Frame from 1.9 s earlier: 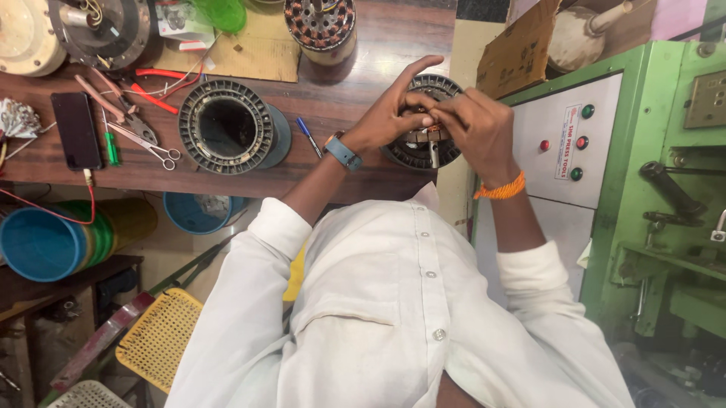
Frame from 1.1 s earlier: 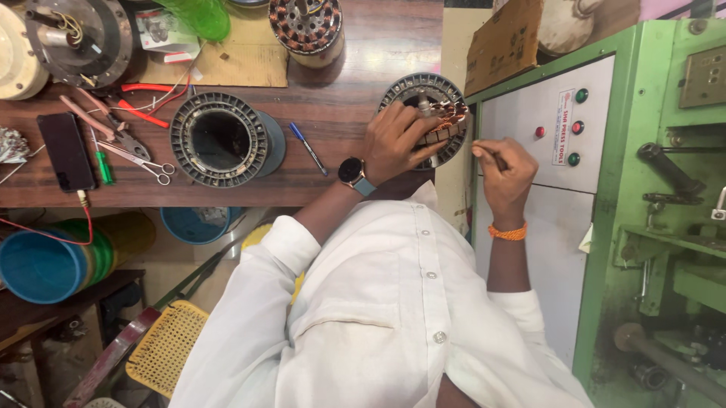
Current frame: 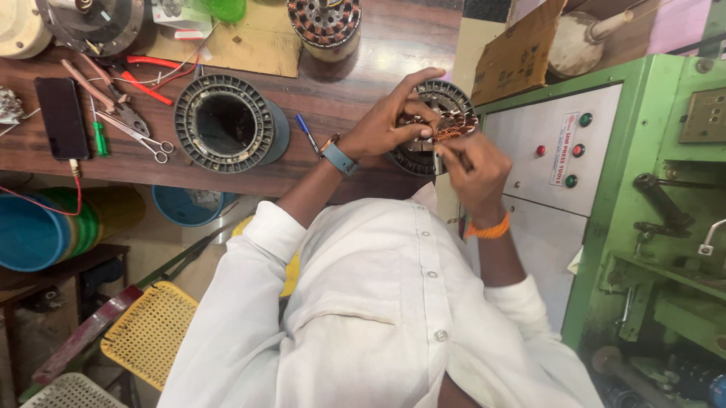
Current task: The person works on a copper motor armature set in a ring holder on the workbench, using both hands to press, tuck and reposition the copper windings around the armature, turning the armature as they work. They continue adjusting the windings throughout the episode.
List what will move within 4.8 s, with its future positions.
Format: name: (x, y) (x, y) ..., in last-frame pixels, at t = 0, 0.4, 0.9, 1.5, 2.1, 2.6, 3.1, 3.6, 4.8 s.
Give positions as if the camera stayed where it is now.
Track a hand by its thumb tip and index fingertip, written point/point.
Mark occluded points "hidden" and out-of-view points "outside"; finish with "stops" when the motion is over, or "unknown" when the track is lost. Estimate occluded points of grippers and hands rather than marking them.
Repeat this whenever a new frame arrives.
left hand: (433, 135)/(440, 69) (431, 162)/(447, 111) (442, 148)/(442, 126) (447, 148)/(436, 130) (438, 133)/(435, 101) (429, 139)/(443, 68) (442, 138)/(454, 113) (449, 150)/(448, 126) (430, 141)/(450, 93)
right hand: (439, 144)/(449, 145) (443, 164)/(446, 166) (462, 133)/(469, 129) (468, 126)/(480, 124) (441, 108)/(459, 103) (437, 152)/(446, 155) (445, 169)/(445, 172) (468, 138)/(474, 134) (436, 166)/(441, 169)

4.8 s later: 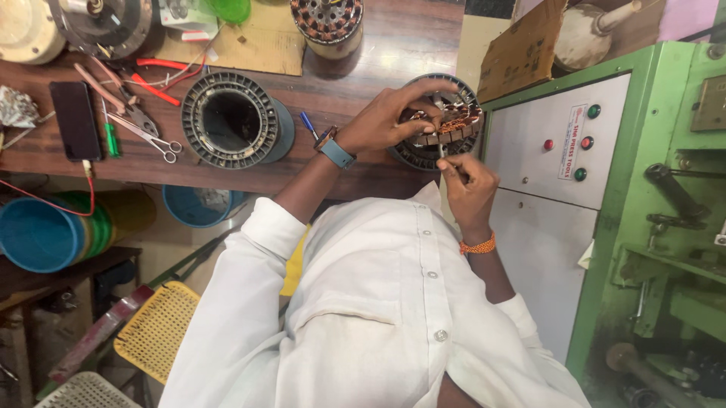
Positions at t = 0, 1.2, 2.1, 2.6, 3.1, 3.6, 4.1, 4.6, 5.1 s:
left hand: (434, 133)/(453, 84) (451, 146)/(446, 113) (443, 157)/(454, 113) (443, 144)/(454, 128) (446, 142)/(447, 115) (448, 139)/(447, 115) (451, 140)/(445, 116) (445, 101)/(421, 47) (440, 123)/(436, 52)
right hand: (440, 160)/(446, 163) (448, 98)/(455, 93) (452, 152)/(455, 152) (464, 143)/(467, 135) (478, 149)/(486, 144) (483, 116)/(488, 112) (461, 102)/(471, 99) (448, 92)/(458, 88) (454, 106)/(462, 104)

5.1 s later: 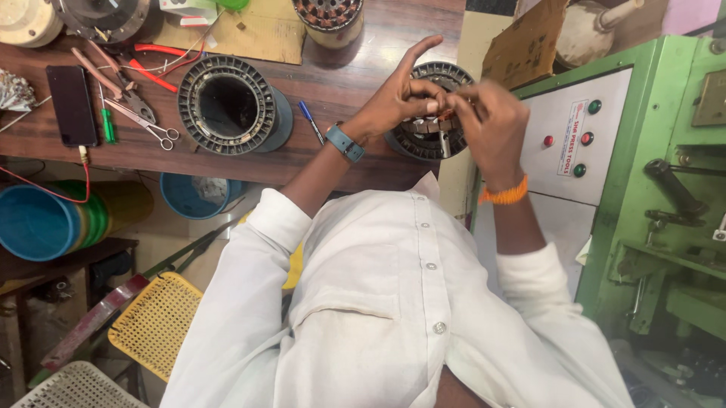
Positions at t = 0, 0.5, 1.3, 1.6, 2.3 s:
left hand: (439, 112)/(437, 41) (443, 143)/(457, 93) (458, 134)/(451, 104) (452, 106)/(427, 49) (443, 142)/(458, 95)
right hand: (454, 95)/(461, 93) (464, 144)/(466, 149) (466, 94)/(473, 92) (452, 85)/(462, 83) (451, 151)/(452, 156)

